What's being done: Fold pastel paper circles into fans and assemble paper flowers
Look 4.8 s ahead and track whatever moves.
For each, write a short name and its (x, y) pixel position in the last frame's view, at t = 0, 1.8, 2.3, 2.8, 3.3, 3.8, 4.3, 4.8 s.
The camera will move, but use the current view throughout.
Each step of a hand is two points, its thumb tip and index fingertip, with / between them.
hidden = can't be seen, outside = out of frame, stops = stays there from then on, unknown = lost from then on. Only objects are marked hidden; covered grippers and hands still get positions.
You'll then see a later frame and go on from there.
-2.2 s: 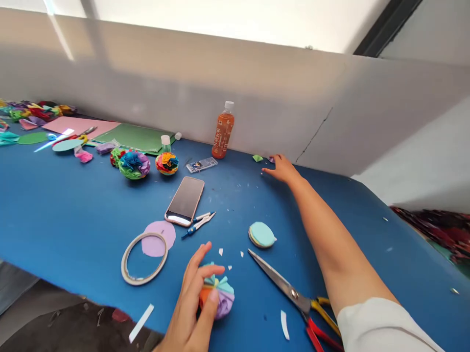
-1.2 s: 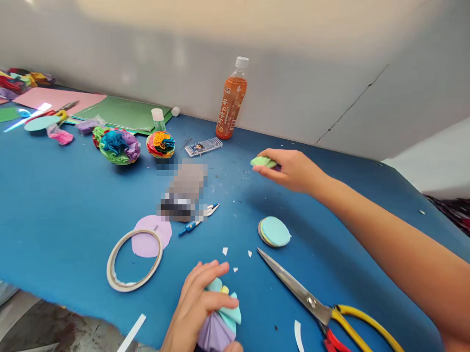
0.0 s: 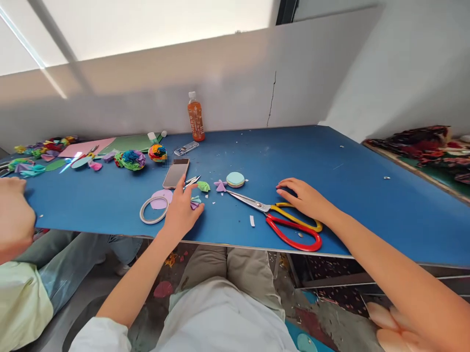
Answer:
purple pleated paper fan: (220, 186) (220, 186) (220, 186) (220, 186) (218, 185) (218, 186) (211, 239) (217, 244)
pastel multicolor pleated paper flower: (195, 202) (177, 203) stops
left hand: (206, 206)/(202, 187) (151, 229)/(154, 228) (154, 239)/(158, 236) (158, 241)/(162, 237) (163, 243)/(167, 235) (158, 242)/(162, 229) (195, 249)/(196, 244) (203, 253)/(202, 246)

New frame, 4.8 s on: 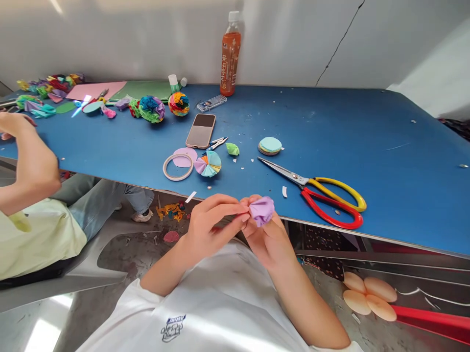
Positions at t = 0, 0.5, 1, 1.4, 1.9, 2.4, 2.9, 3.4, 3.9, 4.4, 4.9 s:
purple pleated paper fan: (261, 210) (261, 223) (259, 217) (258, 215) (251, 220) (244, 219) (243, 216) (248, 213) (244, 210) (251, 213) (250, 213)
left hand: (246, 217)/(249, 210) (262, 240)/(259, 228) (250, 224)/(254, 219) (245, 223)/(257, 216) (250, 227)/(248, 217) (244, 220)/(246, 215) (244, 221)/(246, 216) (247, 220)/(248, 213) (242, 212)/(248, 209) (247, 211)/(251, 208) (248, 212)/(249, 212)
right hand: (252, 206)/(251, 202) (250, 228)/(244, 227) (254, 220)/(264, 233) (257, 215)/(258, 229) (254, 224)/(249, 229) (251, 226)/(250, 230) (252, 216)/(246, 214) (254, 217)/(251, 220) (251, 207)/(250, 210) (255, 205)/(256, 210) (253, 204)/(250, 206)

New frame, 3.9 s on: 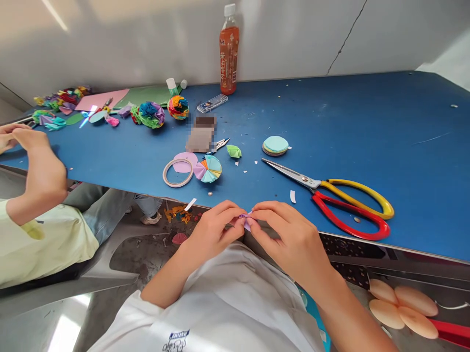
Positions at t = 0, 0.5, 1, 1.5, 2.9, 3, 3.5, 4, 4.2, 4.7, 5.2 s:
purple pleated paper fan: (245, 221) (252, 224) (251, 223) (255, 223) (259, 233) (259, 234) (256, 236) (254, 238) (252, 231) (250, 233) (243, 252)
left hand: (243, 223)/(250, 220) (248, 222)/(253, 219) (248, 223)/(252, 223) (249, 224)/(253, 227) (255, 231)/(258, 233) (254, 232)/(258, 234) (252, 235)/(260, 236) (248, 236)/(256, 240) (246, 232)/(256, 230) (246, 232)/(255, 231) (240, 247)/(243, 251)
right hand: (252, 218)/(251, 221) (256, 216)/(257, 222) (254, 215)/(250, 217) (251, 215)/(250, 224) (268, 220)/(252, 233) (268, 222)/(254, 234) (260, 224)/(253, 232) (255, 225)/(251, 228) (253, 226)/(251, 224) (255, 227)/(255, 232) (248, 247)/(248, 253)

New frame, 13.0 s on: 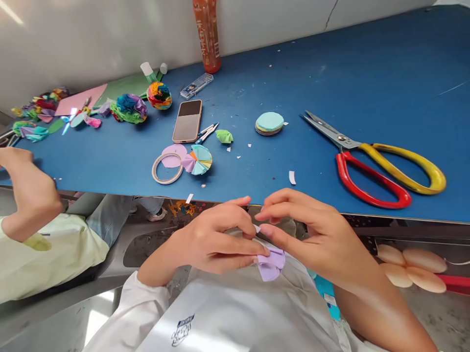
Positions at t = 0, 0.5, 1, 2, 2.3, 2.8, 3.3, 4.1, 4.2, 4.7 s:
purple pleated paper fan: (271, 262) (280, 249) (263, 205) (261, 209) (261, 207) (261, 208) (257, 208) (257, 201) stops
small piece of white tape: (257, 229) (279, 208) (266, 219) hidden hidden hidden hidden hidden hidden hidden
left hand: (259, 255)/(264, 251) (267, 245)/(272, 241) (258, 213)/(265, 215) (262, 214)/(263, 219) (261, 214)/(263, 219) (255, 213)/(265, 211) (251, 208)/(260, 208) (252, 206)/(252, 204) (253, 205)/(254, 204) (254, 206)/(256, 205)
right hand: (261, 224)/(259, 226) (293, 205)/(294, 217) (265, 224)/(263, 223) (266, 211)/(268, 219) (267, 210)/(267, 217) (266, 207)/(270, 215) (259, 205)/(258, 208) (263, 202)/(260, 203) stops

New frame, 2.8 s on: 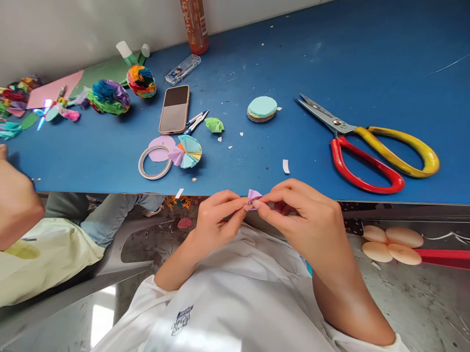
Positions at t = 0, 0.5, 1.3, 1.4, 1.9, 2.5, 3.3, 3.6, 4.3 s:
purple pleated paper fan: (253, 199) (249, 201) (249, 193) (249, 193) (248, 192) (248, 192) (250, 192) (248, 192) (256, 198)
left hand: (247, 206)/(258, 203) (243, 201)/(252, 201) (243, 198)/(244, 196) (245, 198)/(245, 196) (246, 199)/(247, 198) (245, 200)/(249, 197) (247, 201)/(250, 197) (246, 199)/(248, 197) (180, 207)/(184, 216)
right hand: (259, 199)/(262, 207) (251, 197)/(250, 200) (255, 194)/(251, 196) (255, 195)/(251, 196) (257, 197)/(248, 198) (255, 196)/(247, 197) (259, 194)/(250, 198) (258, 194)/(251, 197) (266, 196)/(266, 201)

